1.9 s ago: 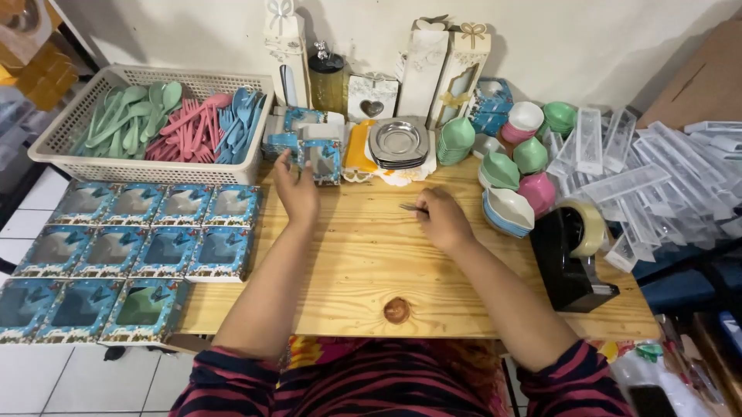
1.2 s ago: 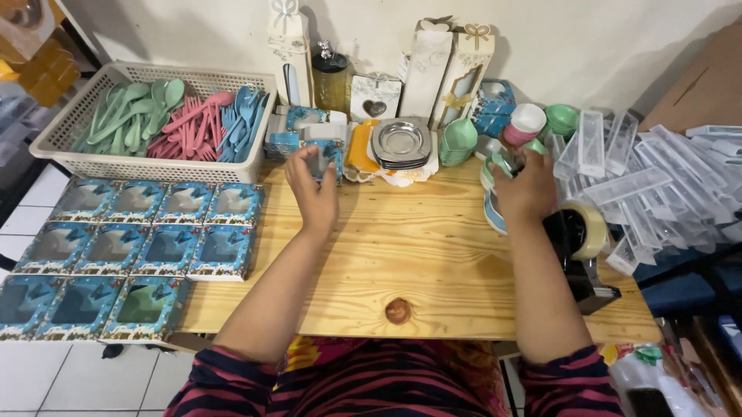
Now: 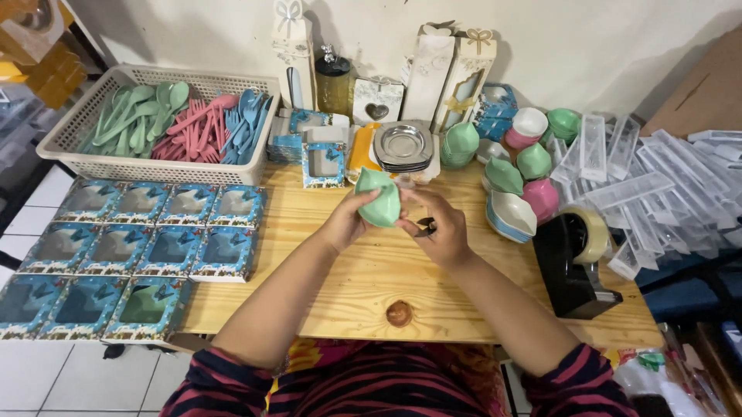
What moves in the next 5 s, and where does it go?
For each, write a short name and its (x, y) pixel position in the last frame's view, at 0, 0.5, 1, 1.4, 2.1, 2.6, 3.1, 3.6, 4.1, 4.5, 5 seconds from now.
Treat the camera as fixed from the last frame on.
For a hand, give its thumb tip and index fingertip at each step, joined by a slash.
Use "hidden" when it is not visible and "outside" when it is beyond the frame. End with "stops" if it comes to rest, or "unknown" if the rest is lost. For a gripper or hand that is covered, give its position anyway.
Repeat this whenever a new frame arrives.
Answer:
green leaf-shaped bowl: (378, 198) (380, 214) (386, 219) (386, 223) (385, 227) (385, 227) (387, 226) (375, 203) (380, 209) stops
small black thread snips: (425, 227) (422, 200) (418, 211) (415, 215) (415, 216) (431, 219) (430, 220) (405, 204) (397, 217) (396, 218) (405, 203)
left hand: (379, 190)/(386, 181) (394, 205)/(398, 192) (400, 220)/(407, 203) (400, 226)/(408, 213) (399, 231)/(405, 223) (399, 231)/(406, 222) (403, 229)/(411, 217) (381, 200)/(381, 188) (384, 212)/(391, 192) stops
right hand: (391, 218)/(406, 187) (422, 205)/(413, 179) (410, 217)/(411, 181) (411, 222)/(410, 185) (417, 223)/(407, 196) (412, 216)/(410, 213) (411, 210)/(407, 213) (402, 211)/(400, 180) (397, 223)/(392, 197) (398, 226)/(392, 200) (409, 212)/(402, 188)

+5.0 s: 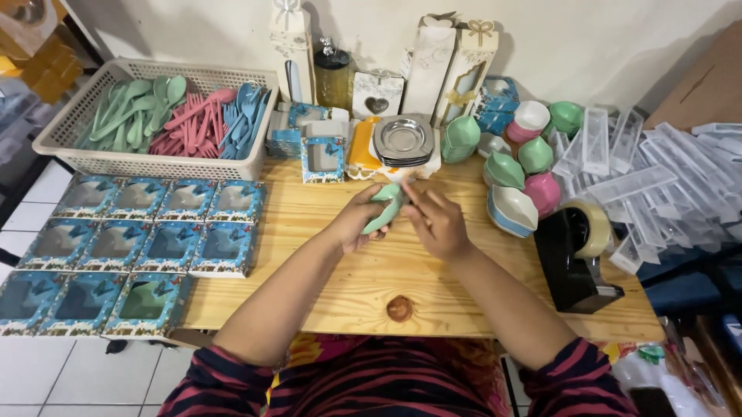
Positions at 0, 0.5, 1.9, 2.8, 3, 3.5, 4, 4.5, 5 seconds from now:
small black thread snips: (406, 198) (406, 191) (396, 219) (394, 216) (417, 187) (401, 226) (432, 175) (411, 210) (392, 267)
left hand: (389, 208)/(395, 189) (391, 207)/(396, 189) (389, 210)/(395, 200) (391, 206)/(391, 200) (390, 203)/(388, 197) (384, 196)/(384, 192) (390, 197)/(385, 194) (401, 203)/(392, 201) (383, 190)/(378, 187)
right hand: (411, 207)/(403, 182) (412, 200)/(405, 171) (401, 226)/(392, 199) (401, 225)/(392, 200) (422, 196)/(416, 165) (390, 229)/(391, 210) (432, 182)/(429, 161) (413, 219)/(402, 181) (384, 269)/(364, 243)

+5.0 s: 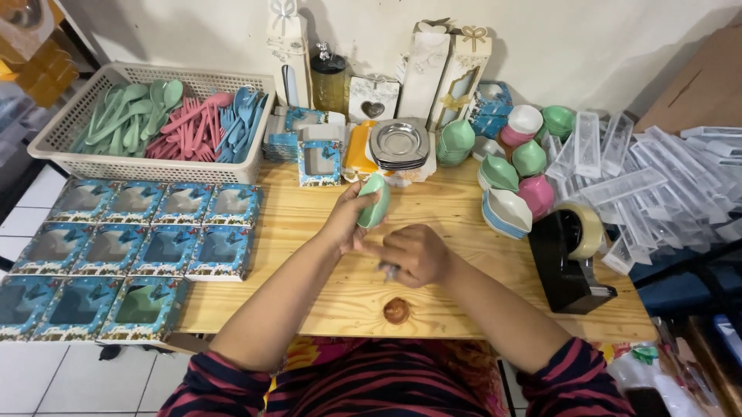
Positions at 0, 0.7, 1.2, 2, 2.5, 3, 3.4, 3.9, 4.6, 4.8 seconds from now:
green leaf-shaped bowl: (373, 202) (376, 216) (373, 209) (389, 217) (380, 203) (371, 195) (366, 193) (373, 198) (379, 206) (377, 205)
small black thread snips: (391, 270) (405, 232) (384, 278) (427, 209) (429, 211) (419, 220) (416, 221) (394, 254) (401, 213) (390, 223)
left hand: (381, 193)/(376, 191) (390, 208)/(398, 198) (382, 202)/(390, 194) (397, 210)/(400, 194) (388, 196)/(371, 165) (368, 179)/(363, 168) (358, 177)/(350, 170) (377, 201)/(376, 181) (386, 204)/(393, 179) (380, 201)/(387, 177)
right hand: (382, 272)/(362, 246) (390, 237)/(394, 187) (373, 278)/(357, 261) (406, 201)/(403, 190) (409, 202)/(412, 200) (396, 212)/(402, 212) (398, 215)/(403, 214) (388, 237)/(375, 222) (396, 221)/(395, 196) (386, 228)/(382, 208)

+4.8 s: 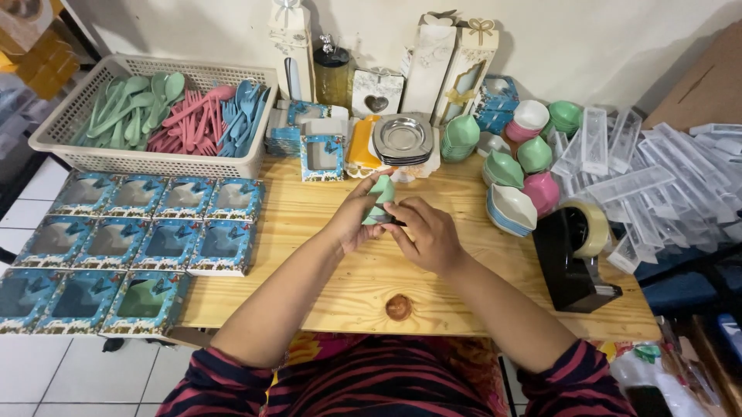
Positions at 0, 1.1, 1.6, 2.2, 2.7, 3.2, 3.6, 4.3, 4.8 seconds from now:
small black thread snips: (393, 219) (404, 216) (402, 218) (394, 223) (405, 221) (400, 241) (398, 246) (435, 218) (406, 234)
left hand: (382, 197)/(390, 172) (393, 198)/(396, 168) (391, 201)/(394, 169) (393, 200)/(395, 168) (391, 195)/(393, 167) (389, 195)/(392, 168) (388, 195)/(391, 169) (394, 200)/(394, 177) (400, 207)/(400, 183)
right hand: (389, 224)/(385, 204) (396, 219)/(393, 202) (396, 220)/(394, 205) (395, 228)/(391, 213) (390, 235)/(395, 196) (383, 243)/(386, 204) (390, 240)/(381, 216) (415, 203)/(406, 205) (402, 224)/(393, 221)

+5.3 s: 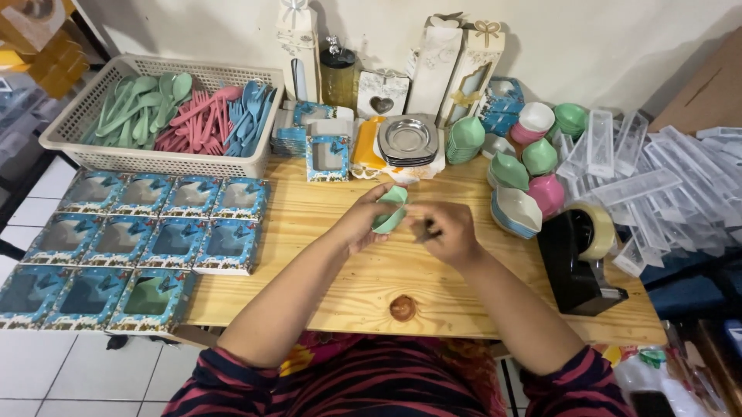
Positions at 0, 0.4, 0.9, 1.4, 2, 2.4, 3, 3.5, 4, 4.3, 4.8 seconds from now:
green leaf-shaped bowl: (390, 210) (389, 213) (393, 218) (387, 202) (374, 193) (373, 191) (386, 198) (394, 207) stops
small black thread snips: (429, 229) (405, 251) (404, 249) (409, 204) (396, 216) (415, 194) (401, 215) (414, 204) (429, 196) (423, 200) (423, 203)
left hand: (402, 208)/(401, 187) (396, 212)/(393, 192) (399, 218)/(401, 201) (392, 198)/(390, 180) (379, 182)/(370, 166) (372, 179)/(363, 162) (393, 194)/(392, 169) (405, 205)/(409, 169) (404, 206)/(406, 176) (403, 206)/(404, 181) (404, 210)/(406, 186)
right hand: (404, 216)/(404, 209) (402, 224)/(394, 218) (406, 227)/(395, 217) (412, 214)/(409, 188) (398, 219)/(397, 198) (415, 202)/(415, 180) (400, 223)/(399, 200) (412, 210)/(409, 186) (432, 201)/(420, 180) (424, 202)/(417, 183) (421, 208)/(416, 188)

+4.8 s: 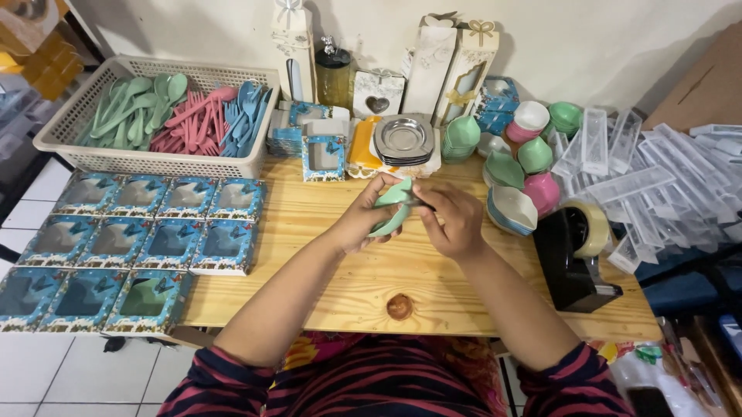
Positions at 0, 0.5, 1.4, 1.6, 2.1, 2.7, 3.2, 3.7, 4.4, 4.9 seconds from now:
green leaf-shaped bowl: (392, 208) (392, 208) (391, 209) (390, 206) (392, 209) (392, 212) (394, 216) (392, 221) stops
small black thread snips: (419, 203) (421, 200) (418, 202) (417, 200) (417, 204) (414, 206) (431, 202) (437, 205) (449, 188) (436, 193)
left hand: (400, 209)/(402, 185) (400, 210)/(402, 187) (396, 212)/(399, 188) (396, 209)/(400, 186) (395, 212)/(400, 188) (399, 214)/(403, 191) (399, 218)/(404, 195) (402, 222)/(408, 201) (402, 229)/(413, 209) (397, 227)/(409, 212)
right hand: (417, 207)/(411, 187) (422, 207)/(413, 186) (417, 208)/(412, 188) (418, 203)/(412, 185) (419, 207)/(411, 187) (416, 214)/(410, 193) (412, 220)/(417, 189) (412, 200)/(409, 207) (430, 183)/(423, 192) (417, 196)/(412, 199)

